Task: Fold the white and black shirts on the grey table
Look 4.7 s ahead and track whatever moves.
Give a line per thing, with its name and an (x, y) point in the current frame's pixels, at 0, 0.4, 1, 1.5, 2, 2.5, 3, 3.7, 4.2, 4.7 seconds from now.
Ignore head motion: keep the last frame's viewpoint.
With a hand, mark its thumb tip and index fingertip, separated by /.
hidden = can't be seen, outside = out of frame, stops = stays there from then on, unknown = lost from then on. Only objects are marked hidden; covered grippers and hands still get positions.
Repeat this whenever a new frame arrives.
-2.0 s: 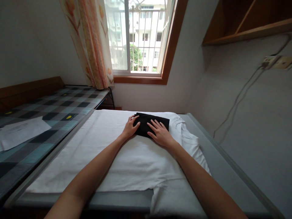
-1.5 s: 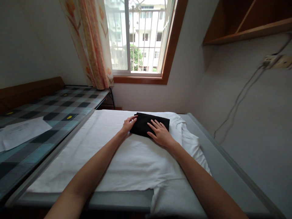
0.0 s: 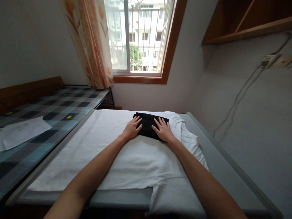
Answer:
black shirt: (150, 125) (150, 125) (150, 125) (150, 125) (148, 126) (142, 129) (143, 129) (142, 129) (173, 120) hidden
left hand: (142, 125)/(143, 119) (142, 125)/(143, 119) (142, 125)/(143, 119) (142, 125)/(142, 119) (137, 128)/(139, 122) (131, 130)/(133, 123) (135, 137)/(135, 123) (136, 138)/(140, 132) (136, 137)/(139, 133) (136, 136)/(137, 136)

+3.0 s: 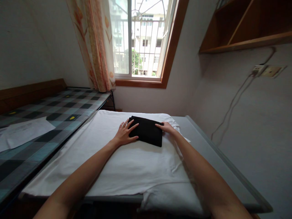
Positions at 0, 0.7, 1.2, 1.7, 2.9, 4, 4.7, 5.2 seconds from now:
black shirt: (146, 130) (145, 129) (173, 122) hidden (195, 123) stops
white T-shirt: (127, 156) (127, 156) (127, 156) (127, 156) (129, 156) (136, 144) stops
left hand: (138, 137)/(138, 124) (139, 139)/(143, 133) (139, 137)/(142, 134) (139, 137)/(139, 137) (137, 135)/(135, 127) (141, 127)/(138, 120) (136, 124)/(136, 122) (136, 124)/(136, 122)
right hand: (155, 125)/(158, 127) (153, 124)/(152, 122) (183, 122)/(184, 115) unknown

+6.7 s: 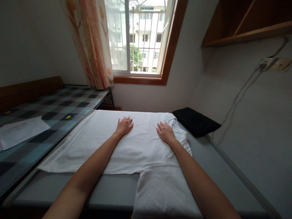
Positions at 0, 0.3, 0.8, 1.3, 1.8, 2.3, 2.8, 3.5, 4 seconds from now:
left hand: (133, 123)/(133, 121) (133, 123)/(133, 121) (133, 123)/(133, 121) (133, 123)/(133, 121) (133, 123)/(133, 121) (133, 123)/(133, 121) (133, 123)/(133, 121) (131, 123)/(131, 120) (90, 118)/(90, 115)

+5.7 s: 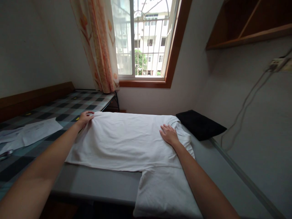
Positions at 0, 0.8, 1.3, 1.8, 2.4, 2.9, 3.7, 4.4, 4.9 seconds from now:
white T-shirt: (135, 145) (135, 146) (134, 145) (134, 145) (135, 144) (136, 143) (137, 139) stops
left hand: (97, 117)/(94, 114) (83, 128)/(79, 124) (96, 129)/(96, 126) (130, 136)/(128, 128) (129, 135)/(128, 128) (132, 139)/(128, 130) (129, 134)/(127, 127) (127, 133)/(126, 126) unknown
right hand: (161, 130)/(161, 126) (160, 130)/(161, 126) (161, 130)/(161, 126) (160, 130)/(160, 126) (155, 136)/(162, 134) (154, 135)/(161, 130) (156, 134)/(160, 128) (157, 135)/(161, 128) unknown

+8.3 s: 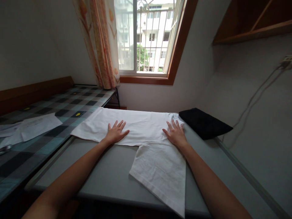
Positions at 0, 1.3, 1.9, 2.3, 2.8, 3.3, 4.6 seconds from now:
right hand: (164, 129)/(167, 122) (163, 132)/(165, 127) (165, 129)/(165, 128) (172, 128)/(171, 126) stops

